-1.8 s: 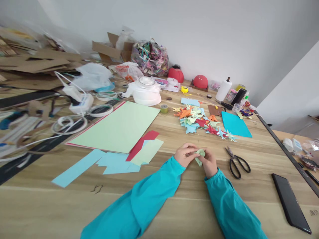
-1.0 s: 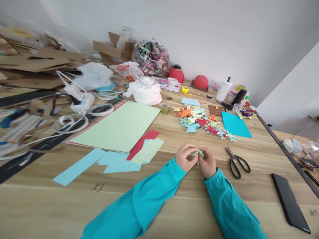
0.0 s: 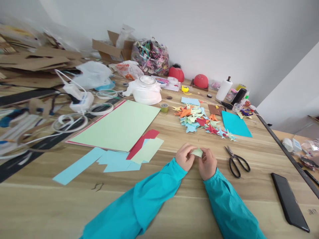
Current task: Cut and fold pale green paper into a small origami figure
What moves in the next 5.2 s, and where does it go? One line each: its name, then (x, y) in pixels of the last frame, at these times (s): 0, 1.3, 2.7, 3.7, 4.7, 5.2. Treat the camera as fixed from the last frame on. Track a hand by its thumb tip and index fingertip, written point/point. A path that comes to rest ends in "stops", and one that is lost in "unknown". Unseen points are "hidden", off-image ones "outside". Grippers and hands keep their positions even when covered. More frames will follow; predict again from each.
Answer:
left hand: (191, 154)/(198, 150) (196, 150)/(199, 150) (194, 149)/(196, 151) (196, 150)/(197, 150) (193, 147)/(197, 147) (196, 151)/(199, 150)
right hand: (201, 157)/(198, 150) (193, 157)/(193, 153) stops

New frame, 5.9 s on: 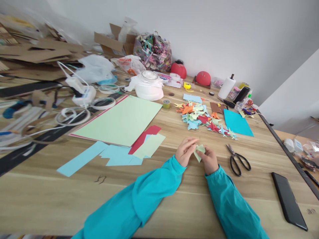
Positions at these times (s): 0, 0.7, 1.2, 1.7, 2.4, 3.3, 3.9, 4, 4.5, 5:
left hand: (196, 146)/(199, 141) (195, 147)/(196, 143) (197, 146)/(196, 143) (199, 147)/(196, 146) (199, 147)/(197, 149) (197, 149)/(197, 149) (195, 146)/(195, 147) stops
right hand: (197, 151)/(197, 149) (203, 147)/(198, 146) (204, 147)/(199, 149) (199, 148)/(197, 149) (199, 149)/(197, 153) (198, 154)/(200, 158) (198, 154)/(200, 158) (198, 153)/(200, 158) (196, 152)/(198, 157) (195, 153)/(196, 156)

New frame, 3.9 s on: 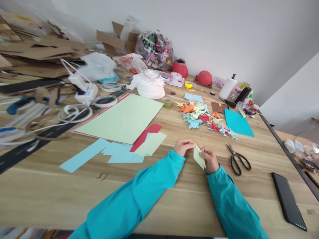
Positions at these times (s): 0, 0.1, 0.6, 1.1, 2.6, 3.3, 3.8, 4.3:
small folded pale green origami paper: (199, 157) (198, 156) (196, 155) (195, 153) (195, 147) stops
right hand: (199, 153)/(201, 157) (198, 152)/(200, 157) (197, 151)/(198, 156) (195, 152)/(197, 155) (197, 149)/(196, 156) (195, 151)/(195, 157) (194, 153)/(195, 156) (192, 155)/(195, 159)

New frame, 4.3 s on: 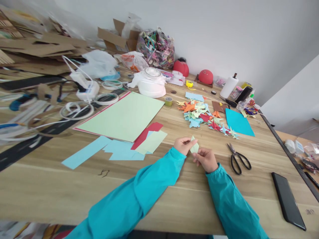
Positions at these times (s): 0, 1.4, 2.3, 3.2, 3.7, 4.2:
left hand: (198, 140)/(196, 143) (200, 144)/(197, 148) (192, 135)/(196, 144) (199, 140)/(198, 147) (201, 144)/(199, 145) (195, 136)/(194, 140)

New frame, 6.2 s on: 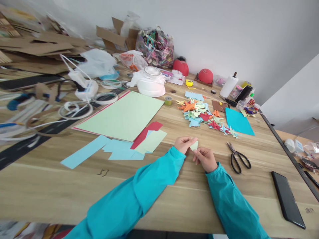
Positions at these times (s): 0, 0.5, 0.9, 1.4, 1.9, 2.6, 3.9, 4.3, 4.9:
left hand: (198, 140)/(196, 145) (199, 140)/(196, 144) (198, 141)/(197, 144) (198, 140)/(197, 144) (201, 148)/(201, 148) (201, 145)/(199, 150) (201, 148)/(199, 148) (200, 146)/(198, 148) (199, 140)/(199, 146)
right hand: (194, 150)/(194, 156) (194, 151)/(194, 158) (194, 152)/(195, 160) (194, 151)/(195, 160) (194, 151)/(196, 163) (193, 153)/(199, 164) stops

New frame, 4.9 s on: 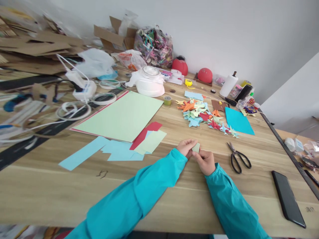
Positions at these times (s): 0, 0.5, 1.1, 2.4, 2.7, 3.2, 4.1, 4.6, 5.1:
small folded pale green origami paper: (196, 148) (194, 156) (200, 147) (199, 150) (199, 152) (198, 150) (200, 152) (198, 154) (196, 153)
left hand: (199, 140)/(199, 146) (202, 146)/(197, 150) (202, 146)/(200, 149) (200, 144)/(199, 147) (201, 145)/(199, 149) (199, 144)/(198, 147) (199, 149)/(199, 149) stops
right hand: (193, 153)/(199, 164) (196, 150)/(197, 163) (204, 144)/(200, 157) (203, 147)/(201, 156) (202, 147)/(199, 157) (201, 150)/(199, 156) (198, 153)/(196, 158) (199, 154)/(196, 160) (197, 155)/(195, 161)

